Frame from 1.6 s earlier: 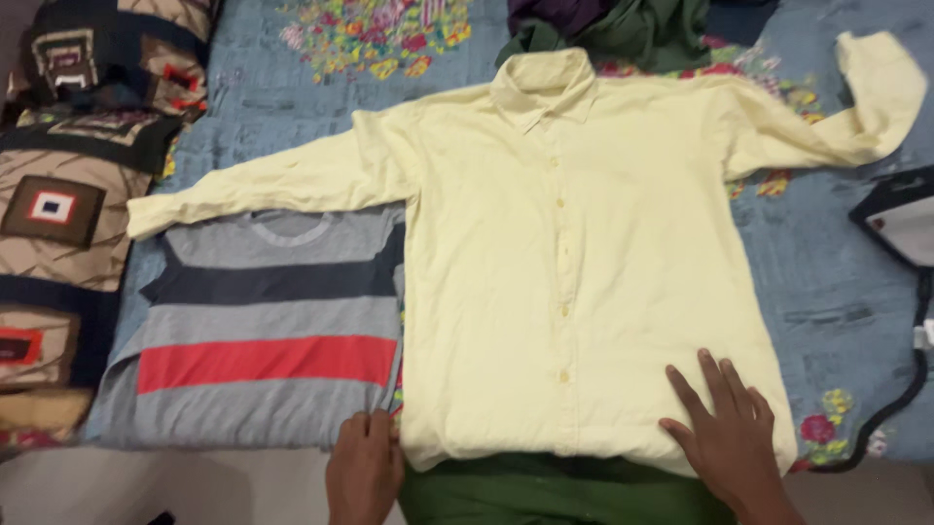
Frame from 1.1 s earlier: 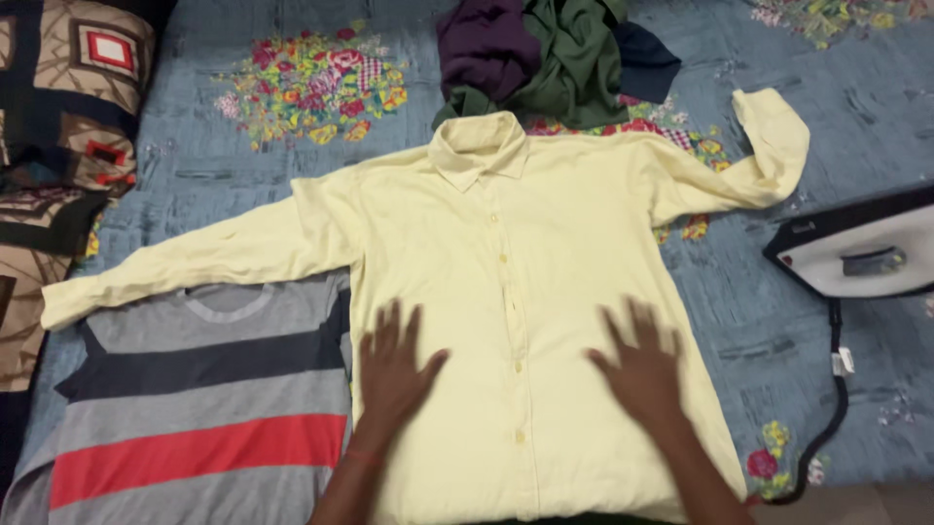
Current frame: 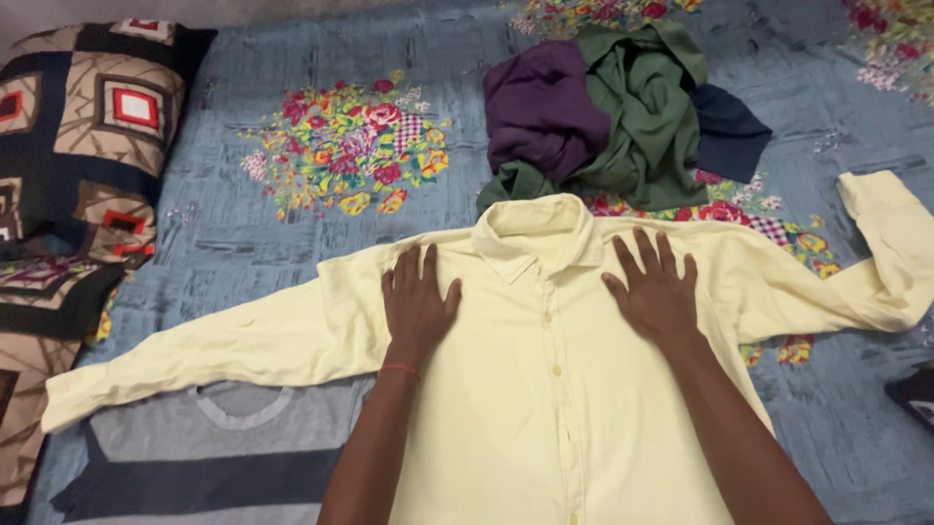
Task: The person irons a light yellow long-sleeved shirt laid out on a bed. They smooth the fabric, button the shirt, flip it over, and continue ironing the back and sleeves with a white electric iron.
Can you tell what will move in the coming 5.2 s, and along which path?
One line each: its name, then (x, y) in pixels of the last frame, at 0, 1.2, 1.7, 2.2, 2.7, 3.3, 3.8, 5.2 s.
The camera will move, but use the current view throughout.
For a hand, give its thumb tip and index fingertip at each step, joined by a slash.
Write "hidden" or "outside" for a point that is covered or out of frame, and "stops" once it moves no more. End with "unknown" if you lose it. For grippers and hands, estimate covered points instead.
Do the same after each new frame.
light yellow long-sleeved shirt: (555, 394) (555, 394) (555, 394) (555, 405) (538, 387) (602, 444) (689, 406) (534, 361)
left hand: (455, 285)/(428, 251) (488, 506)/(452, 451) (572, 519)/(556, 460) (437, 326)/(416, 289) (382, 282)/(370, 274) (604, 339)/(607, 299) (617, 385)/(669, 368) (374, 314)/(377, 310)
right hand: (608, 278)/(619, 239) (707, 479)/(727, 431) (638, 496)/(642, 457) (678, 337)/(681, 311) (651, 289)/(661, 264) (650, 344)/(629, 321) (663, 338)/(641, 319) (778, 355)/(779, 331)

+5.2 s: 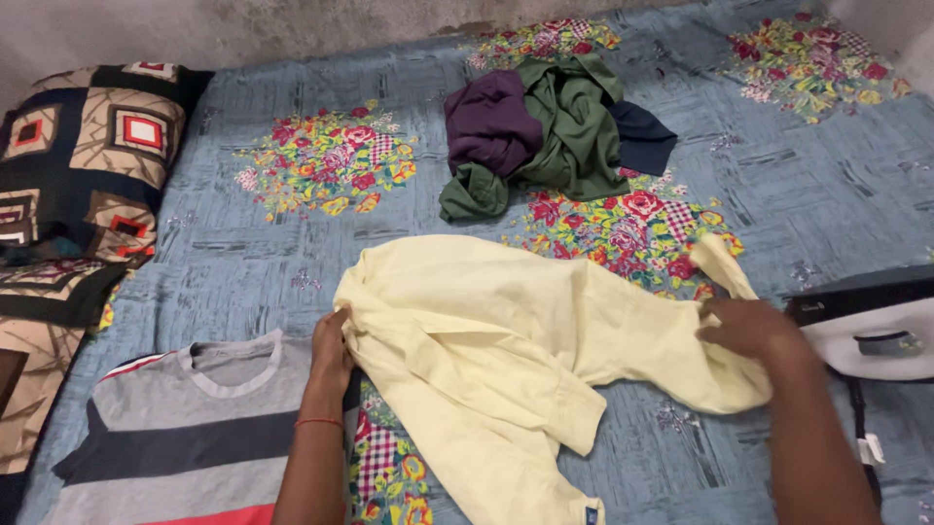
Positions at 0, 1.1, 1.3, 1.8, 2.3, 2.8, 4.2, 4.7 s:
light yellow long-sleeved shirt: (496, 350) (516, 320) (517, 311) (509, 325) (494, 327) (518, 300) (510, 356) (515, 362)
left hand: (350, 308)/(353, 308) (399, 277)/(365, 247) (443, 281)/(417, 249) (378, 289)/(359, 271) (102, 291)/(103, 288) (115, 321)/(60, 326) (509, 463)/(549, 463) (503, 489)/(504, 458)
right hand: (701, 330)/(702, 312) (596, 295)/(611, 262) (570, 344)/(588, 313) (468, 287)/(459, 272) (468, 270)/(462, 247) (360, 296)/(357, 261) (527, 523)/(524, 485) (603, 479)/(592, 460)

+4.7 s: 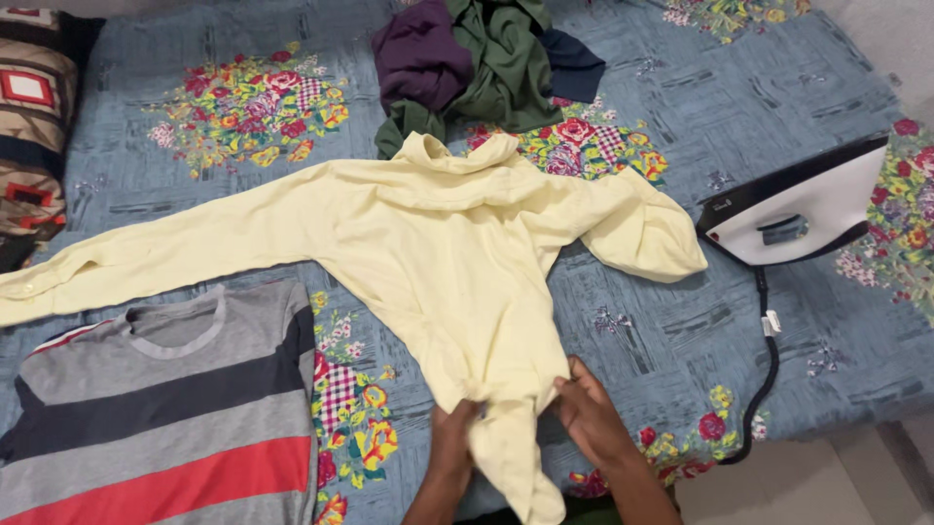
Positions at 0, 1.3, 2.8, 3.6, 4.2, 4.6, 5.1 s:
light yellow long-sleeved shirt: (467, 277) (475, 345) (488, 292) (463, 309) (457, 319) (478, 305) (478, 305)
left hand: (473, 407)/(473, 383) (321, 516)/(317, 492) (447, 123)/(441, 123) (460, 142)/(442, 133) (468, 141)/(451, 135) (433, 157)/(417, 149) (420, 148)/(405, 139)
right hand: (560, 383)/(550, 370) (670, 439)/(673, 424) (859, 60)/(847, 38) (830, 190)/(859, 166) (840, 217)/(857, 201) (724, 226)/(734, 206) (500, 131)/(502, 134)

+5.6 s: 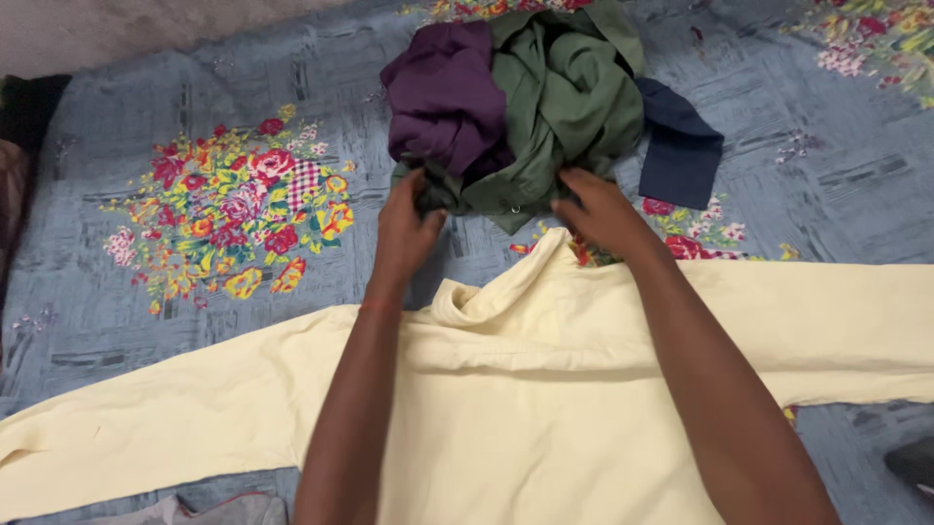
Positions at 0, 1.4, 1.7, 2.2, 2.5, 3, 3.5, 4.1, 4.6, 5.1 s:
light yellow long-sleeved shirt: (533, 445) (533, 418) (530, 413) (538, 405) (539, 410) (539, 410) (542, 430) (558, 446) (551, 491) (551, 491)
left hand: (443, 211)/(421, 169) (458, 232)/(436, 228) (432, 254)/(411, 260) (478, 313)/(445, 265) (477, 326)/(457, 277) outside/(373, 483) outside outside outside outside
right hand: (554, 197)/(556, 173) (559, 261)/(570, 229) (582, 281)/(585, 238) (597, 301)/(630, 252) (586, 305)/(598, 259) (712, 483)/(745, 439) outside outside outside outside

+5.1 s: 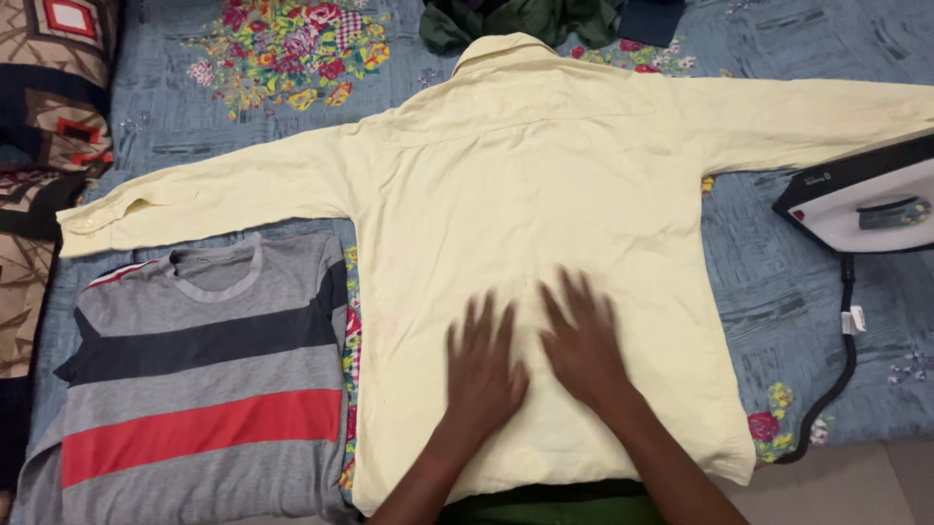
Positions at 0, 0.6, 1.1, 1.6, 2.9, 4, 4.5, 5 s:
white and black electric iron: (868, 201) (868, 201) (868, 201) (868, 201) (868, 201) (571, 158) (589, 140) (630, 148)
left hand: (518, 363)/(506, 307) (470, 269)/(455, 214) (434, 186)/(404, 148) (500, 244)/(478, 201) (806, 311)/(807, 269) (517, 148)/(507, 102) stops
right hand: (541, 336)/(545, 288) (542, 233)/(551, 189) (598, 161)/(620, 121) (537, 246)/(551, 203) (782, 300)/(798, 299) (575, 140)/(557, 87) (592, 131)/(577, 75) (646, 137)/(626, 85)

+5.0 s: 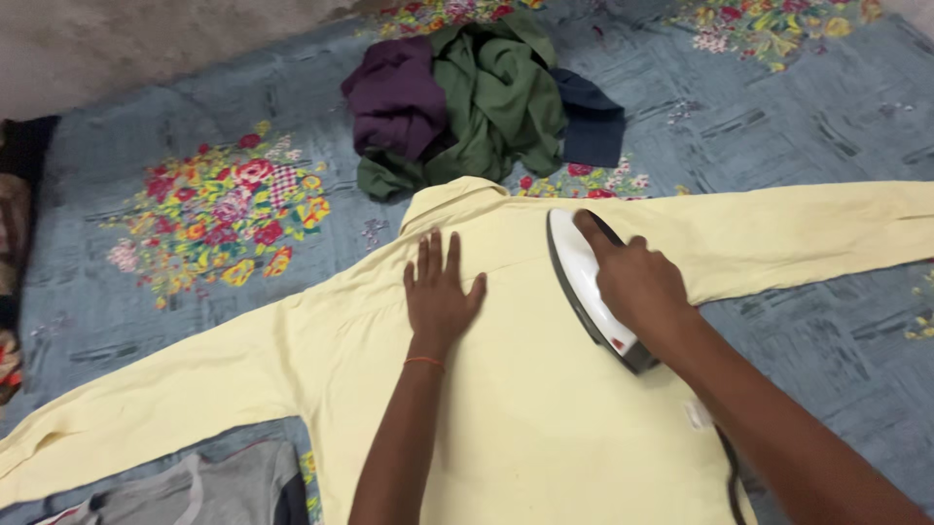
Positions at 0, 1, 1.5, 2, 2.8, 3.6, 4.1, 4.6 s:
white and black electric iron: (600, 289) (647, 275) (547, 372) (601, 386) (680, 375) (474, 313) (436, 303) (429, 307)
left hand: (482, 276)/(454, 233) (478, 298)/(460, 260) (494, 347)/(474, 299) (501, 349)/(476, 302) (508, 349)/(472, 300) (434, 308)/(410, 270) (400, 319)/(379, 280) (361, 317)/(344, 279)
right hand: (614, 266)/(582, 214) (650, 259)/(633, 190) (546, 359)/(515, 288) (603, 374)/(575, 298) (683, 365)/(669, 284) (481, 295)/(441, 239) (437, 284)/(399, 230) (433, 292)/(392, 240)

